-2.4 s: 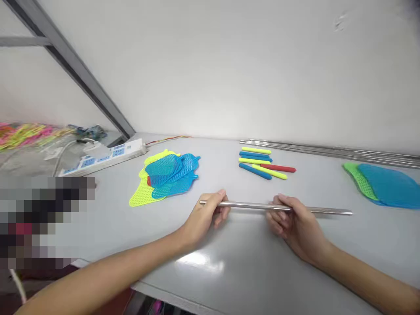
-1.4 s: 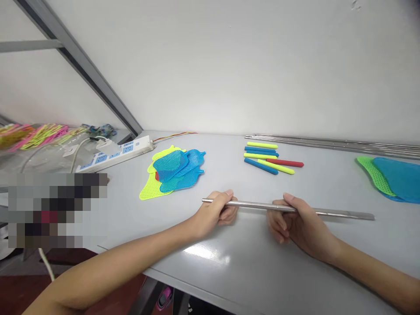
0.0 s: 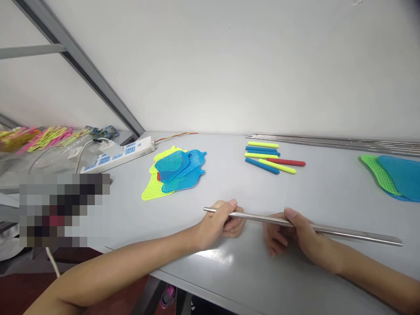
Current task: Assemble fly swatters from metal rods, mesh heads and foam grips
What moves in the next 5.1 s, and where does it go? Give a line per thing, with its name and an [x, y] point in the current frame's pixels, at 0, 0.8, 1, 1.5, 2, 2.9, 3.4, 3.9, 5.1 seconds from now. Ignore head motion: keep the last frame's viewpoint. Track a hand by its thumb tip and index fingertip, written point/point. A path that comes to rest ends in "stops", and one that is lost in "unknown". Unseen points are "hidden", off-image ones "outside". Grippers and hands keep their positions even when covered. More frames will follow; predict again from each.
telescopic metal rod: [301, 225] [301, 229] [302, 228] [303, 232] [296, 225] [280, 210] [283, 197] [285, 198] [316, 222]
left hand: [238, 200]/[225, 226] [244, 207]/[229, 235] [244, 208]/[231, 235] [247, 214]/[234, 242] [246, 208]/[232, 233] [233, 194]/[221, 219] [223, 175]/[215, 199] [235, 190]/[221, 212] [229, 223]/[233, 230]
right hand: [286, 206]/[284, 244] [285, 208]/[286, 249] [285, 208]/[286, 249] [282, 215]/[284, 255] [279, 209]/[285, 247] [291, 193]/[298, 232] [294, 185]/[305, 214] [301, 184]/[312, 209] [286, 205]/[289, 237]

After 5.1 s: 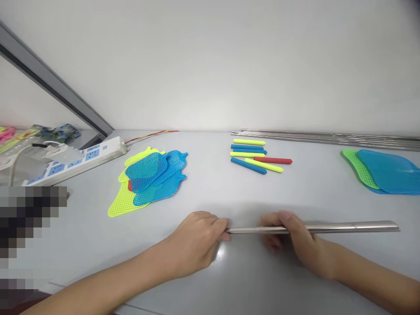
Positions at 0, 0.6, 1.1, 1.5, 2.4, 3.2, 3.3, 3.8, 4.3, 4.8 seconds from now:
telescopic metal rod: [307, 229] [301, 217] [287, 207] [289, 214] [291, 228] [288, 214] [287, 213] [280, 208] [280, 210] [284, 216]
left hand: [215, 236]/[219, 245] [230, 227]/[218, 238] [228, 220]/[219, 230] [227, 221]/[217, 231] [228, 235]/[218, 245] [231, 227]/[221, 241] [230, 224]/[219, 238] [228, 218]/[216, 233] [230, 224]/[218, 238] [232, 233]/[221, 242]
right hand: [275, 212]/[279, 247] [274, 203]/[283, 237] [288, 185]/[297, 212] [284, 192]/[295, 226] [273, 207]/[279, 248] [276, 196]/[289, 229] [277, 195]/[291, 226] [292, 183]/[306, 210] [291, 183]/[302, 209] [294, 188]/[304, 216]

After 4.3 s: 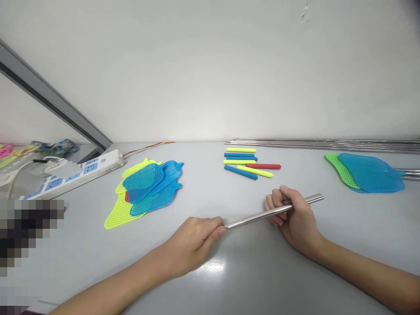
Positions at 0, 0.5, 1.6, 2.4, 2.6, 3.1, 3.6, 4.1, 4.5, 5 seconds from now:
telescopic metal rod: [270, 214] [273, 219] [277, 233] [271, 234] [271, 235] [271, 230] [265, 222] [262, 214] stops
left hand: [224, 230]/[213, 245] [227, 239]/[216, 249] [223, 239]/[215, 252] [225, 239]/[213, 253] [225, 240]/[214, 254] [227, 240]/[217, 258] [221, 227]/[211, 243] [222, 224]/[216, 235] [221, 220]/[221, 226] [221, 218]/[220, 225]
right hand: [279, 187]/[289, 212] [281, 193]/[291, 218] [275, 207]/[279, 237] [263, 215]/[264, 249] [262, 215]/[264, 248] [264, 206]/[266, 245] [293, 196]/[282, 230] [272, 195]/[279, 221] [269, 194]/[276, 220] [268, 195]/[274, 221]

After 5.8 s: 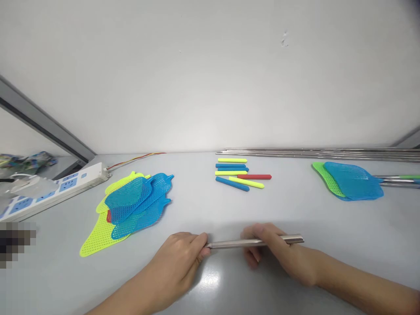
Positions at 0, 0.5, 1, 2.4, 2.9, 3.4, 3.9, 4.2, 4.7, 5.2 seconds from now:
telescopic metal rod: [251, 243] [253, 253] [253, 253] [246, 238] [247, 245] [247, 242] [239, 230] [239, 226] [241, 231] [247, 240]
left hand: [208, 250]/[203, 261] [210, 261]/[205, 271] [213, 262]/[207, 275] [202, 236]/[195, 251] [200, 248]/[198, 260] [207, 248]/[202, 262] [200, 226]/[195, 243] [201, 224]/[191, 242] [204, 235]/[194, 251] [207, 240]/[197, 258]
right hand: [254, 223]/[261, 266] [251, 235]/[257, 278] [248, 233]/[256, 279] [248, 225]/[238, 271] [246, 227]/[236, 276] [247, 223]/[242, 278] [247, 217]/[242, 249] [249, 214]/[244, 246] [248, 215]/[243, 253] [250, 221]/[245, 266]

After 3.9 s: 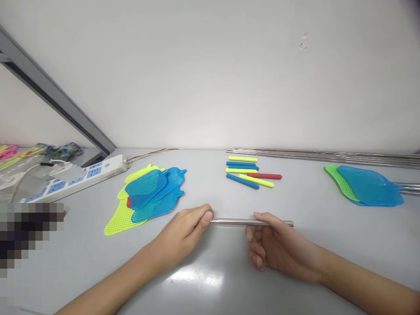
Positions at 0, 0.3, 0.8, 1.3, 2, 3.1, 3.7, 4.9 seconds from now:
telescopic metal rod: [249, 222] [249, 219] [250, 224] [256, 233] [259, 236] [250, 223] [245, 213] [245, 207]
left hand: [212, 215]/[207, 231] [212, 214]/[203, 229] [215, 225]/[205, 239] [218, 229]/[208, 245] [219, 231]/[204, 246] [222, 227]/[225, 226] [215, 211]/[216, 210] [172, 184]/[156, 167]
right hand: [256, 212]/[251, 240] [259, 209]/[253, 237] [257, 210]/[252, 244] [259, 216]/[254, 256] [259, 220]/[257, 261] [257, 212]/[256, 239] [261, 208]/[264, 234] [264, 203]/[266, 228]

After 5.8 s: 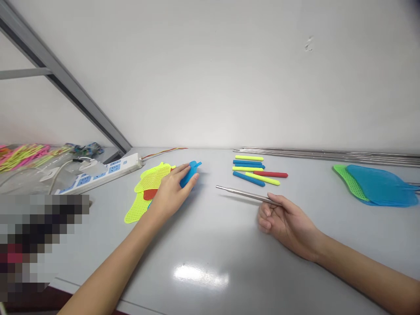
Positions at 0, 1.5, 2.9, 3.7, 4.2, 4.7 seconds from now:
telescopic metal rod: [252, 196] [255, 191] [254, 198] [257, 207] [260, 215] [264, 221]
blue mesh swatter head: [180, 181] [197, 184] [190, 188] [184, 194] [183, 203] [187, 211]
left hand: [198, 177]/[197, 168] [213, 193]/[218, 179] [204, 191]/[212, 189] [202, 193]/[206, 200] [201, 200]/[207, 210] [200, 204]/[206, 214]
right hand: [272, 194]/[274, 215] [273, 193]/[274, 209] [272, 197]/[281, 216] [269, 202]/[280, 228] [269, 208]/[280, 235] [268, 213]/[279, 243]

